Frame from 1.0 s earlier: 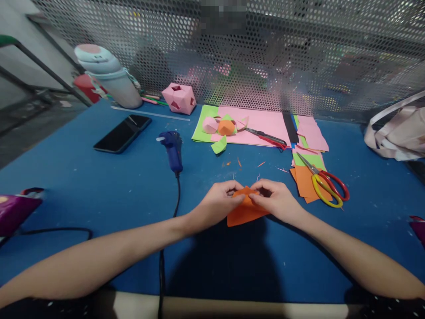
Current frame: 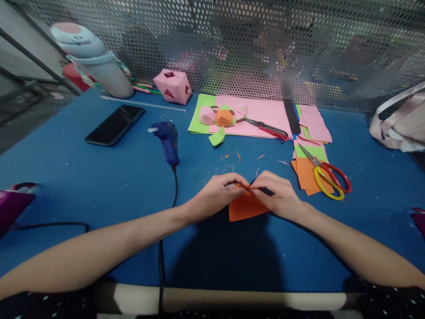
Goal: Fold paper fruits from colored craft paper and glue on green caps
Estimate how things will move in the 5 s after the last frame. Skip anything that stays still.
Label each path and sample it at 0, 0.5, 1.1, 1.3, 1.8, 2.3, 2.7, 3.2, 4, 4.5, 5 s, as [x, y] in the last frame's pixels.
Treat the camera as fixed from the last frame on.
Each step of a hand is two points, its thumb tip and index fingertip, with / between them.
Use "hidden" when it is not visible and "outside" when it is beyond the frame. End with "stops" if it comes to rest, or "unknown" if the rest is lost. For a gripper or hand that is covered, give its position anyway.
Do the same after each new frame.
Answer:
orange folded paper: [247, 206] [248, 202] [247, 204] [246, 203] [244, 203] [244, 204] [245, 204] [249, 195] [246, 203] [247, 203] [249, 199]
right hand: [255, 191]/[250, 191] [258, 195]/[248, 195] [249, 194]/[251, 199] [249, 195]/[253, 200] [255, 196]/[247, 197] [252, 190]/[249, 189] [252, 190]/[248, 193] [257, 183]/[253, 187] [253, 191]/[250, 197] [250, 189]/[247, 192] [254, 186]/[251, 190]

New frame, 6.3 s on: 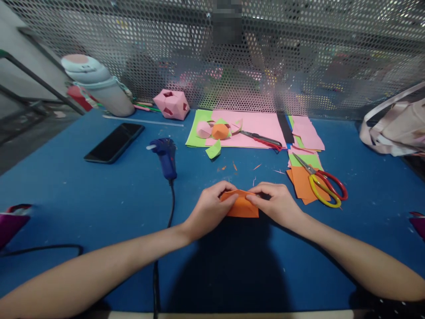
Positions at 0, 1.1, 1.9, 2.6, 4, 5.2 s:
orange folded paper: [242, 205] [242, 203] [242, 207] [239, 196] [246, 199] [245, 198]
left hand: [236, 194]/[238, 196] [235, 189]/[242, 190] [235, 190]/[239, 193] [233, 188]/[234, 188] [236, 191]/[239, 194] [236, 192]/[234, 194]
right hand: [249, 197]/[247, 197] [245, 188]/[242, 194] [243, 192]/[239, 195] [248, 189]/[244, 185] [247, 195]/[240, 181] [246, 190]/[242, 187]

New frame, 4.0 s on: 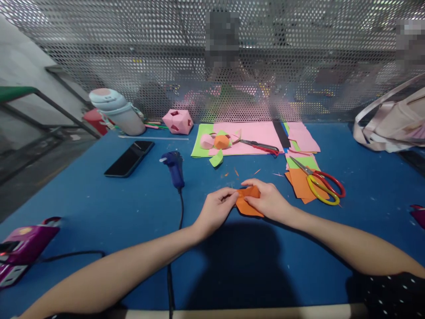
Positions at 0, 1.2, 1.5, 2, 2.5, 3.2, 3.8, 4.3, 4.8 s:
right hand: [249, 197]/[241, 185] [247, 193]/[244, 190] [249, 191]/[245, 194] [252, 198]/[241, 196] [247, 194]/[241, 192] [250, 192]/[248, 196] [247, 194]/[243, 198] stops

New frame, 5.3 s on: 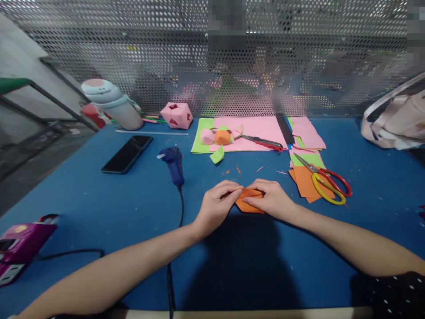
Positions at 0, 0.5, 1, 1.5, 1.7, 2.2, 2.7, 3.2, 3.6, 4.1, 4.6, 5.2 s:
orange folded paper: [249, 200] [250, 206] [248, 201] [248, 204] [246, 201] [245, 201] [246, 200] [243, 193] [246, 194] [241, 195] [242, 199] [242, 202]
left hand: [241, 192]/[244, 193] [244, 197]/[246, 197] [242, 193]/[240, 194] [242, 197]/[236, 200] [241, 195]/[234, 198] [242, 195]/[240, 188] [243, 193]/[246, 196] [240, 187]/[239, 187] [244, 195]/[242, 190] [243, 195]/[236, 193] [244, 199]/[249, 193] [245, 198]/[247, 200]
right hand: [246, 198]/[245, 194] [250, 197]/[247, 200] [251, 192]/[245, 193] [249, 194]/[243, 199] [248, 197]/[241, 193] [249, 190]/[243, 192] [247, 192]/[243, 192] [249, 190]/[246, 181] [253, 188]/[247, 179] [248, 191]/[248, 183] [250, 189]/[248, 188] [252, 195]/[243, 194]

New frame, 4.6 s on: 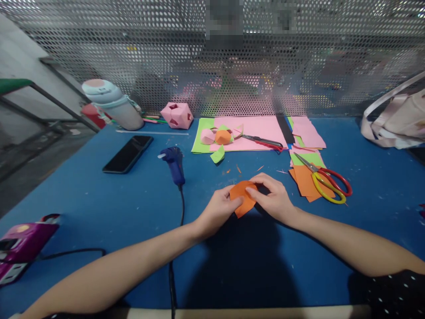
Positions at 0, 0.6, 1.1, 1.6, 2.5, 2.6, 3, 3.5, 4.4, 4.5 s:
left hand: [245, 198]/[250, 192] [246, 197]/[248, 199] [244, 195]/[246, 198] [245, 197]/[247, 201] [238, 187]/[247, 190] [238, 187]/[247, 190] [238, 187]/[246, 192] [238, 188]/[246, 186] [244, 193]/[244, 192] [244, 194]/[243, 194]
right hand: [251, 188]/[249, 187] [253, 194]/[244, 193] [254, 197]/[244, 190] [249, 193]/[246, 193] [254, 193]/[239, 190] [254, 193]/[239, 189] [251, 193]/[241, 188] [249, 191]/[245, 188] [250, 193]/[247, 195] [249, 193]/[247, 196]

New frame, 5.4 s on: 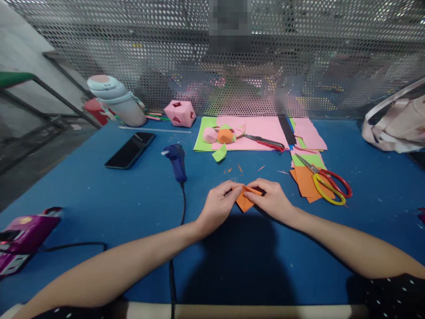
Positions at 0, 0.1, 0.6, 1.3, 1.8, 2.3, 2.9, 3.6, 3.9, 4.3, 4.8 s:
right hand: [248, 192]/[246, 192] [249, 190]/[245, 192] [252, 185]/[246, 190] [251, 188]/[247, 187] [249, 192]/[247, 191] [251, 189]/[248, 194] [251, 189]/[247, 195] [250, 191]/[249, 199] [250, 191]/[248, 199] [250, 192]/[247, 198] [248, 195]/[251, 201]

